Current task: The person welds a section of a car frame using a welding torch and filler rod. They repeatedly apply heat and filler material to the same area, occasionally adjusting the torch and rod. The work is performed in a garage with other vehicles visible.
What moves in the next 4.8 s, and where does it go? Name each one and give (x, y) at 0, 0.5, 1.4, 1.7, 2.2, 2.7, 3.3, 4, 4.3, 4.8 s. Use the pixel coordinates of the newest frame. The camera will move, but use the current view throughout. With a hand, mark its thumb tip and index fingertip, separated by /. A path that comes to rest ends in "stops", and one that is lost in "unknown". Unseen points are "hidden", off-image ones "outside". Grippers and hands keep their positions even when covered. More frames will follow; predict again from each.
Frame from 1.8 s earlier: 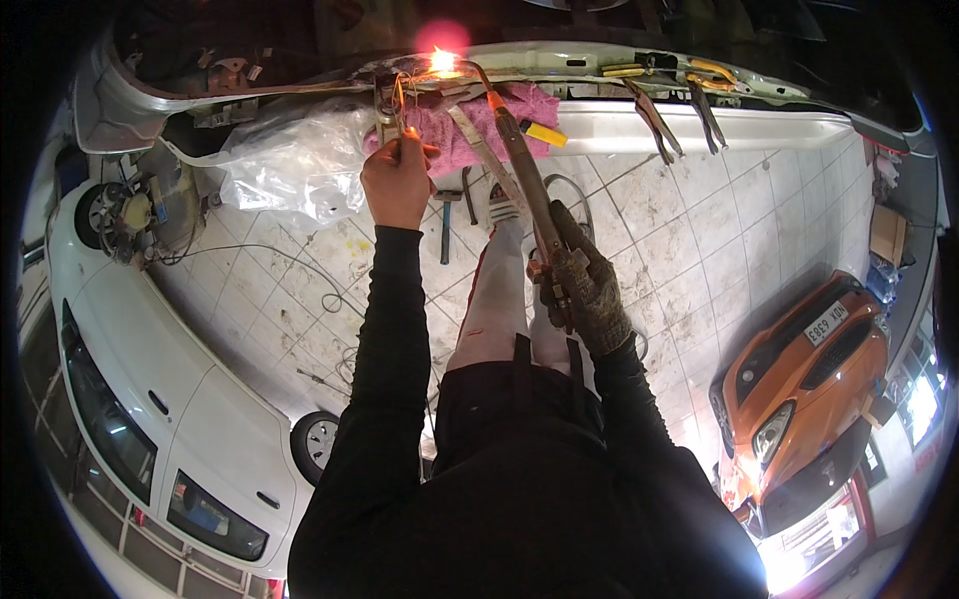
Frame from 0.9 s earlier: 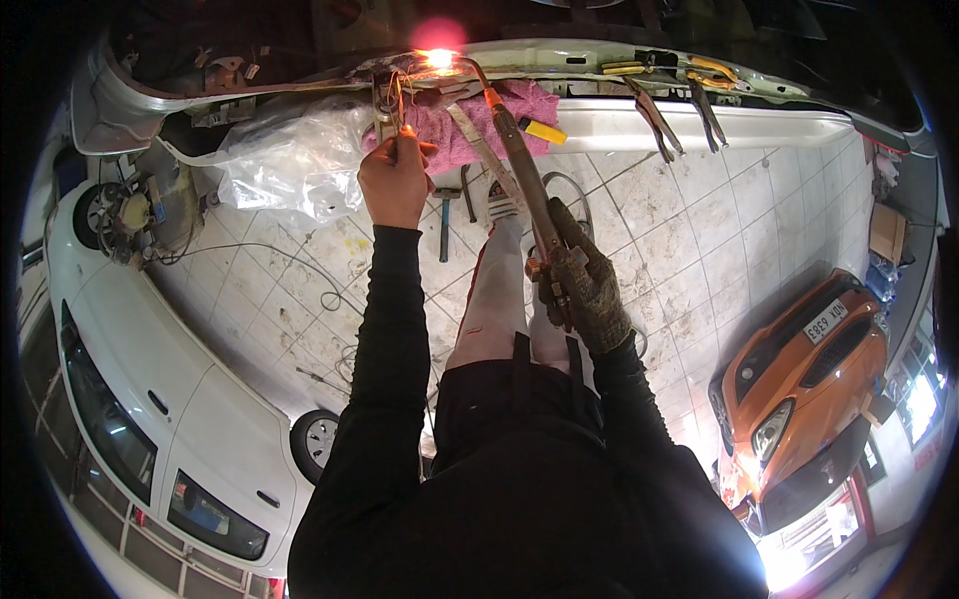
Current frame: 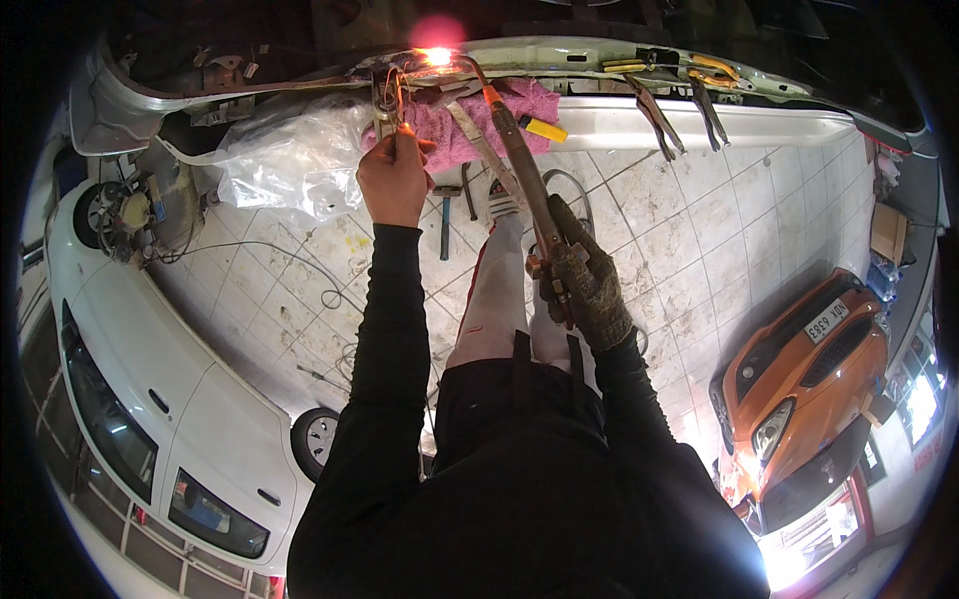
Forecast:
gas welding torch: (520, 160) (565, 161) (695, 354) (702, 386) (695, 370) (680, 344) (703, 323) (722, 293) (716, 288) (708, 289)
thin bent filler rod: (396, 96) (394, 101) (486, 349) (467, 344) (434, 333) (451, 305) (447, 313) (424, 304) (412, 299) (391, 290)
left hand: (405, 126)/(428, 150) (403, 130)/(427, 151) (498, 359)/(501, 355) (467, 372)/(468, 364) (448, 340)/(459, 330) (461, 317)/(470, 310) (457, 324)/(462, 323) (484, 353)/(487, 344) (460, 348)/(464, 341) (400, 306)/(391, 290)
right hand: (559, 245)/(555, 207) (600, 269)/(599, 224) (676, 434)/(684, 380) (665, 454)/(684, 400) (648, 448)/(664, 395) (640, 442)/(649, 380) (649, 425)/(671, 358) (699, 395)/(718, 319) (716, 383)/(716, 309) (692, 392)/(700, 325)

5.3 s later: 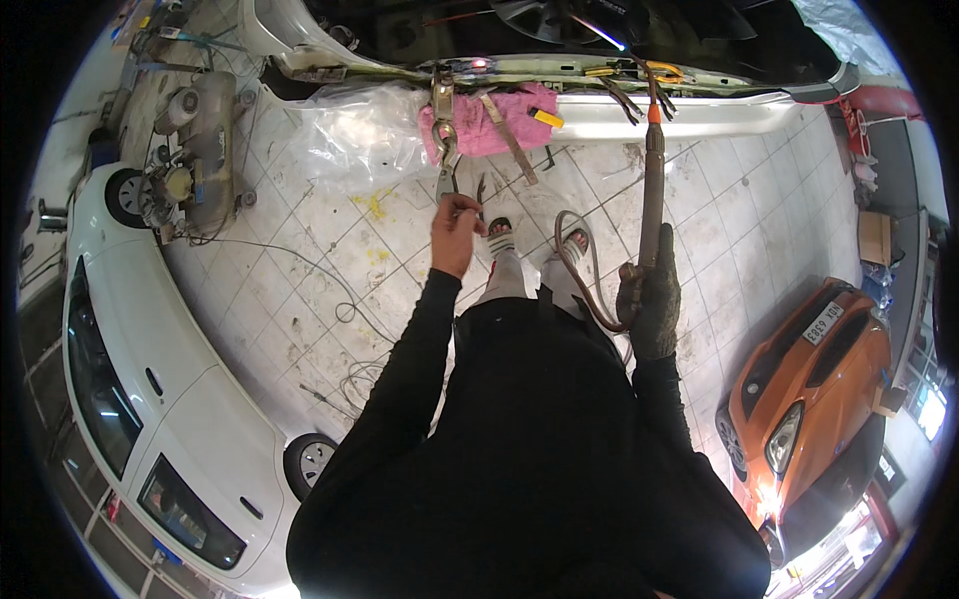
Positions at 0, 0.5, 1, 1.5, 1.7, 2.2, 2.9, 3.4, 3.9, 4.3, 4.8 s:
gas welding torch: (653, 177) (639, 182) (612, 175) (545, 151) (535, 149) (528, 137) (523, 132) stops
thin bent filler rod: (452, 204) (468, 212) (502, 202) (504, 124) (503, 126) (500, 113) stops
left hand: (468, 207)/(472, 205) (473, 220)/(476, 224) (501, 209)/(501, 214) (520, 142)/(510, 140) (517, 145)/(511, 140) (515, 128)/(506, 127) stops
right hand: (645, 264)/(661, 230) (652, 268)/(653, 235) (642, 248)/(627, 220) (567, 214)/(565, 195) (560, 214)/(556, 196) (547, 195)/(548, 179) (538, 183)/(543, 167) stops

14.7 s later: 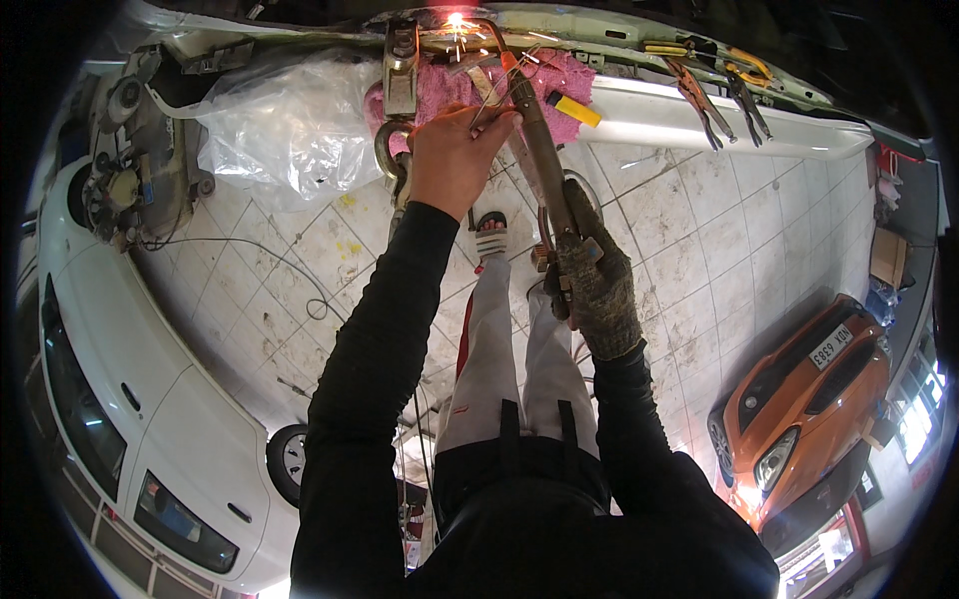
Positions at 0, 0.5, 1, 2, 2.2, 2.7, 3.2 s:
gas welding torch: (536, 135) (534, 134) (536, 134) (536, 135) (562, 135) (726, 201) (814, 331)
thin bent filler rod: (494, 90) (492, 90) (494, 89) (494, 90) (503, 92) (546, 164) (537, 384)
left hand: (511, 121)/(500, 113) (511, 120)/(502, 113) (511, 120)/(503, 114) (512, 121)/(503, 113) (517, 128)/(512, 117) (534, 229)/(534, 211) (539, 410)/(531, 397)
right hand: (560, 236)/(568, 194) (563, 236)/(567, 194) (564, 237)/(568, 191) (566, 232)/(569, 193) (593, 249)/(591, 207) (733, 356)/(715, 277) (790, 426)/(781, 360)

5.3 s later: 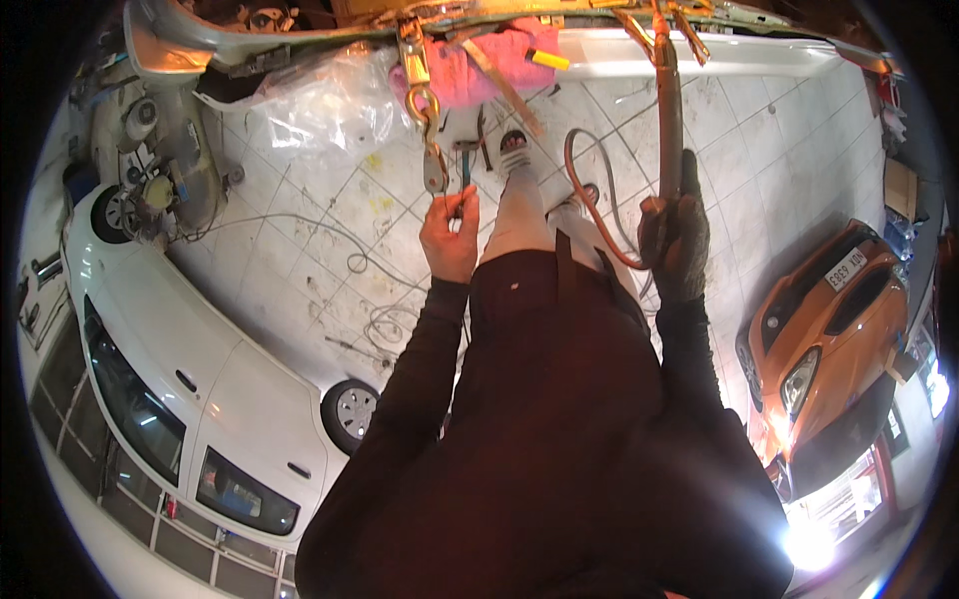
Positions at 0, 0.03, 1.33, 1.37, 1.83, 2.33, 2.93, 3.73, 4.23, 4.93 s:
gas welding torch: (668, 102) (670, 98) (649, 117) (644, 113) (594, 81) (569, 81) (557, 80) (537, 77) (526, 80) (522, 76)
thin bent filler rod: (470, 171) (469, 163) (507, 131) (510, 126) (504, 74) (529, 70) (541, 65) (501, 60) stops
left hand: (473, 195)/(469, 191) (473, 192)/(469, 188) (510, 155)/(506, 144) (512, 151)/(509, 139) (513, 111)/(510, 102) (542, 102)/(536, 85) (544, 101)/(534, 83) (521, 87)/(511, 76) (520, 86)/(508, 81) (515, 80)/(506, 80)
right hand: (678, 195)/(674, 161) (673, 196)/(675, 159) (673, 214)/(656, 179) (669, 209)/(651, 176) (624, 170)/(613, 154) (601, 171)/(603, 143) (595, 168)/(591, 135) (567, 159)/(569, 131) (560, 146)/(559, 123) (550, 136)/(552, 116)

